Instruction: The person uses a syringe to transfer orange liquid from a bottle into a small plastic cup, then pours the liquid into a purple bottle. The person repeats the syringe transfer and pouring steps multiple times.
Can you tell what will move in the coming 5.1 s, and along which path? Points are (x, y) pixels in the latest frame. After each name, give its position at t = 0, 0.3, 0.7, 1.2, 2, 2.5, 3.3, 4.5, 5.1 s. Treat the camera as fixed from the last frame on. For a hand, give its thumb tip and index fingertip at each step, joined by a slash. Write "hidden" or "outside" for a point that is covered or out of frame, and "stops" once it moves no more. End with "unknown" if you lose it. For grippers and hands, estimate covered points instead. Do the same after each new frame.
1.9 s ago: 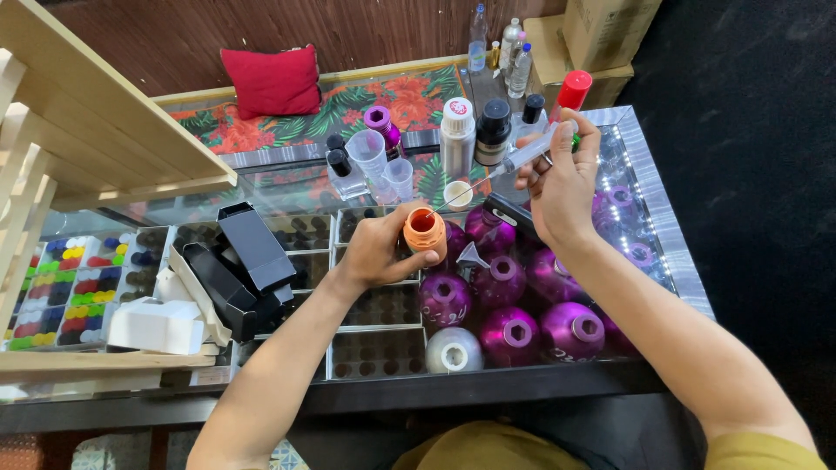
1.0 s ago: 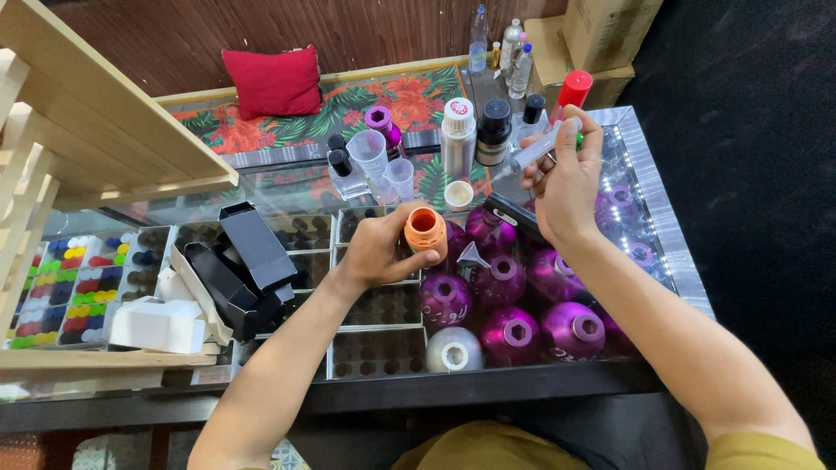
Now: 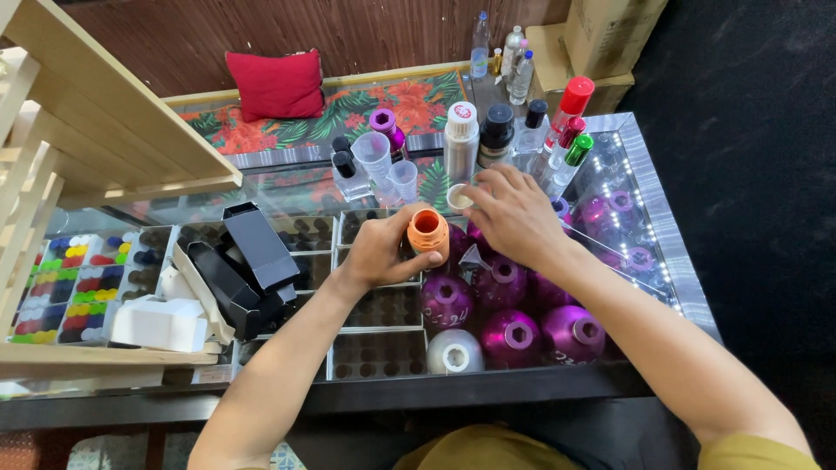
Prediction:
orange bottle: (428, 236) (434, 238) (442, 239) (441, 243) (442, 250) (444, 248) (445, 243) (440, 240) (436, 242)
white screw cap: (458, 197) (458, 197) (458, 197) (458, 197) (458, 197) (458, 197) (467, 204) (464, 196) (448, 212)
translucent inner bottle plug: hidden hidden (458, 193) (452, 207) (443, 228) (444, 227) (444, 228) (440, 226) hidden
left hand: (443, 256)/(435, 211) (454, 260)/(439, 210) (457, 259)/(437, 215) (463, 265)/(448, 217) (435, 221)/(448, 214) (437, 222)/(452, 208) (450, 244)/(455, 202) (463, 267)/(452, 213) (464, 266)/(454, 220)
right hand: (465, 209)/(465, 190) (466, 213)/(469, 208) (460, 204)/(464, 199) (444, 226)/(434, 223) (447, 225)/(425, 214) (447, 228)/(429, 218) (479, 184)/(457, 184) (463, 217)/(481, 191) (452, 230)/(456, 200)

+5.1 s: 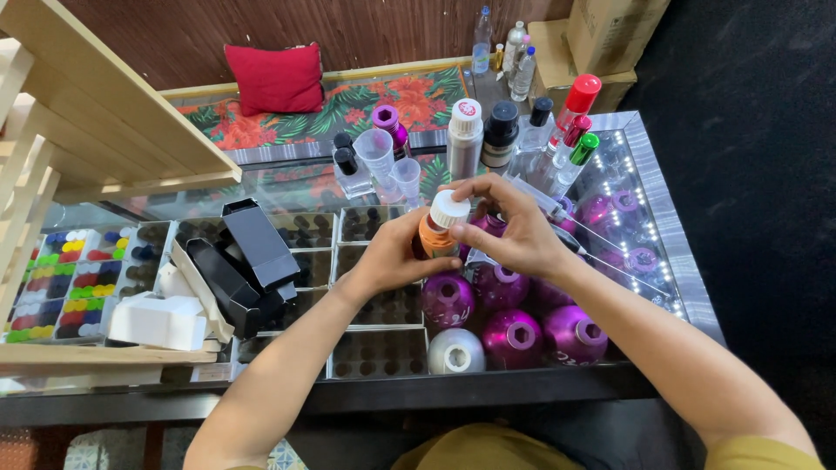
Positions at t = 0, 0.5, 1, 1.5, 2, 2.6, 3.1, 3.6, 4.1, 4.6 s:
orange bottle: (436, 239) (438, 241) (438, 242) (438, 243) (438, 242) (439, 243) (442, 242) (462, 199) (449, 185) (426, 148)
white screw cap: (449, 209) (442, 219) (441, 221) (441, 222) (442, 221) (443, 222) (444, 223) (465, 174) (449, 165) (425, 123)
left hand: (464, 264)/(454, 217) (465, 268)/(449, 231) (465, 268)/(445, 234) (463, 269)/(444, 237) (465, 267)/(446, 236) (464, 267)/(446, 238) (460, 263)/(445, 239) (417, 222)/(399, 217) (417, 217)/(405, 206) (415, 217)/(405, 209)
right hand: (453, 228)/(457, 197) (441, 241)/(439, 214) (451, 243)/(452, 219) (446, 241)/(448, 187) (443, 240)/(442, 200) (444, 241)/(441, 205) (443, 257)/(437, 203) (465, 198)/(496, 162) (441, 228)/(445, 212) (424, 211)/(426, 185)

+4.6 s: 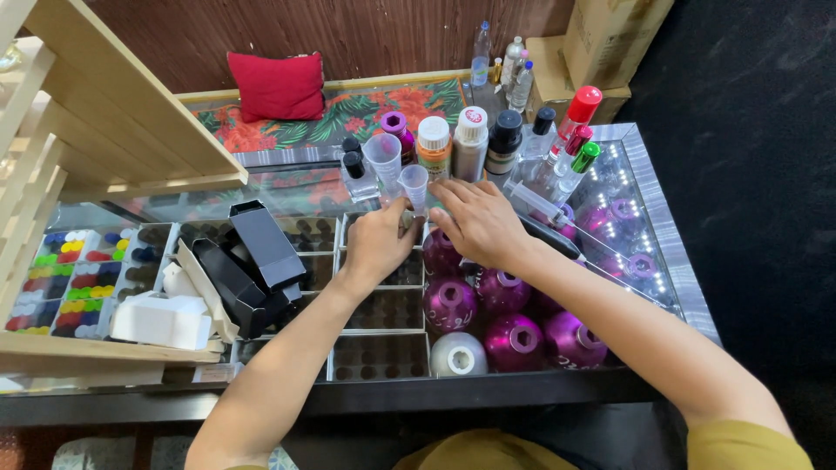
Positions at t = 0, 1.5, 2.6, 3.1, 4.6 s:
small clear measuring cup: (414, 185) (469, 202) (479, 184) (497, 166) (493, 178)
large clear measuring cup: (385, 162) (385, 162) (424, 188) (423, 203) (444, 212)
left hand: (420, 221)/(410, 212) (408, 218)/(386, 210) (439, 222)/(399, 163) (429, 225)/(417, 174) (449, 230)/(443, 195)
right hand: (431, 213)/(432, 189) (450, 223)/(468, 208) (468, 204)/(475, 176) (504, 184)/(503, 152) (508, 182)/(495, 158)

